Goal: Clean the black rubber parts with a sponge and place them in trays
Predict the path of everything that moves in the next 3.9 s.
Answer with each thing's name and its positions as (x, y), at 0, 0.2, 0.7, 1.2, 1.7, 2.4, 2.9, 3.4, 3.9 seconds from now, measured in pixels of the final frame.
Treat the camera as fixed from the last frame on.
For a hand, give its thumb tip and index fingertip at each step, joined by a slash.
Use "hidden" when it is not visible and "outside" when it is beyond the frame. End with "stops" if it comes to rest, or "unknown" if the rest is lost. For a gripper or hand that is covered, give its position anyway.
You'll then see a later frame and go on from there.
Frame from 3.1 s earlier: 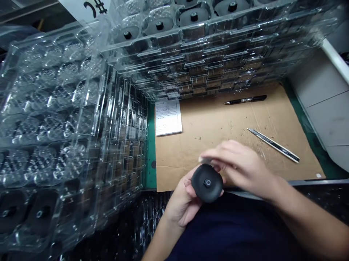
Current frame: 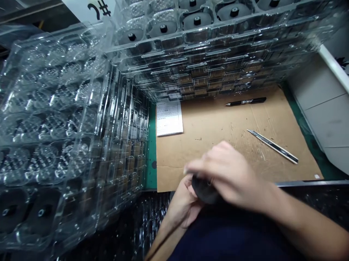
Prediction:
black rubber disc part: (204, 188) (206, 185) (202, 184) (204, 188) (202, 177) (192, 172) (192, 171) (193, 171) (198, 174)
silver utility knife: (273, 146) (273, 146) (267, 144) (265, 146) (244, 172) (230, 189) (228, 186) (225, 207) (230, 183)
left hand: (207, 180)/(208, 171) (193, 186)/(208, 165) (181, 175)/(208, 165) (187, 187)/(206, 162) (214, 186)/(175, 164) (205, 180)/(168, 167) (205, 179)/(171, 164) (205, 179)/(170, 163) (210, 181)/(181, 163)
right hand: (205, 175)/(191, 171) (218, 150)/(211, 146) (261, 145)/(265, 136) (263, 145)/(264, 141) (245, 171)/(237, 159) (235, 188)/(223, 174) (235, 186)/(224, 173) (235, 199)/(220, 187) (218, 177)/(213, 179)

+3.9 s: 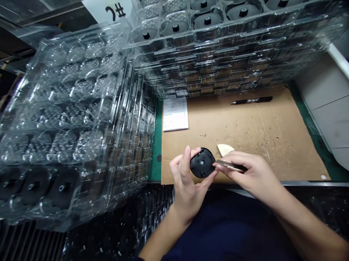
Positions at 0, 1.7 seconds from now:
black rubber disc part: (202, 163) (215, 169)
silver utility knife: (233, 167) (258, 147)
left hand: (213, 173)/(187, 150) (224, 181)/(194, 150)
right hand: (221, 168)/(216, 170) (252, 154)/(251, 145)

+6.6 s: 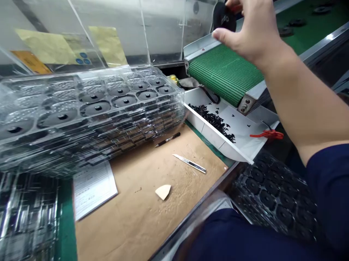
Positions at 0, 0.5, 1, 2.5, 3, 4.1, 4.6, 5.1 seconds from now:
black rubber disc part: (224, 18) (183, 181) (166, 212) (122, 234) (123, 235) (139, 242) (152, 240) (146, 244)
cream triangular sponge: (163, 191) (163, 191) (163, 191) (116, 242) (114, 249) (128, 257) (126, 238) (124, 219)
right hand: (218, 31)/outside (185, 190)/(177, 171) (174, 235)/(160, 192) (132, 226)/(129, 230) (132, 226)/(128, 231) (140, 246)/(125, 258) (158, 229)/(144, 231) (148, 224)/(132, 234)

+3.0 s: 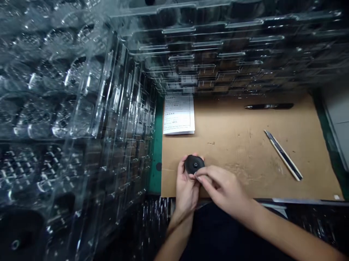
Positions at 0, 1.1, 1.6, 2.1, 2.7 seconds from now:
black rubber disc part: (195, 165) (223, 193) (258, 220) (250, 217) (240, 213)
cream triangular sponge: (197, 178) (280, 256) (312, 254) hidden (250, 169)
left hand: (194, 171)/(187, 156) (234, 205)/(216, 169) (264, 247)/(237, 180) unknown
right hand: (205, 166)/(199, 166) (243, 214)/(227, 212) (289, 231)/(272, 218) (289, 222)/(267, 217) (243, 171)/(241, 158)

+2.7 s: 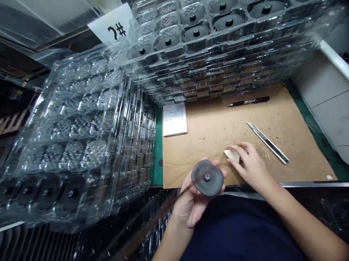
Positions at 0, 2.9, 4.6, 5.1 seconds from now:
black rubber disc part: (207, 178) hidden hidden (202, 182)
cream triangular sponge: (232, 155) hidden (185, 173) (187, 166)
right hand: (230, 160)/(229, 149) (218, 189)/(199, 181) (201, 186)/(186, 176) (199, 180)/(185, 173)

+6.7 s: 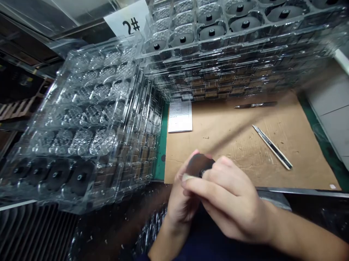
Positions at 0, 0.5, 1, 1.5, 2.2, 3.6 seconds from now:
black rubber disc part: (200, 167) (203, 179) (203, 174) (209, 175) (207, 173) (215, 191)
cream triangular sponge: (188, 178) (220, 145) (226, 153) stops
silver utility knife: (273, 148) (273, 148) (271, 144) (248, 180) (247, 182) (295, 149)
left hand: (200, 180)/(199, 153) (185, 183)/(205, 161) (183, 171)/(204, 157) (187, 174)/(205, 151) (188, 174)/(203, 151) (200, 205)/(206, 160)
right hand: (208, 195)/(191, 182) (225, 149)/(216, 141) (268, 144)/(270, 140) (239, 184)/(235, 173) (239, 186)/(234, 175) (266, 155)/(272, 139)

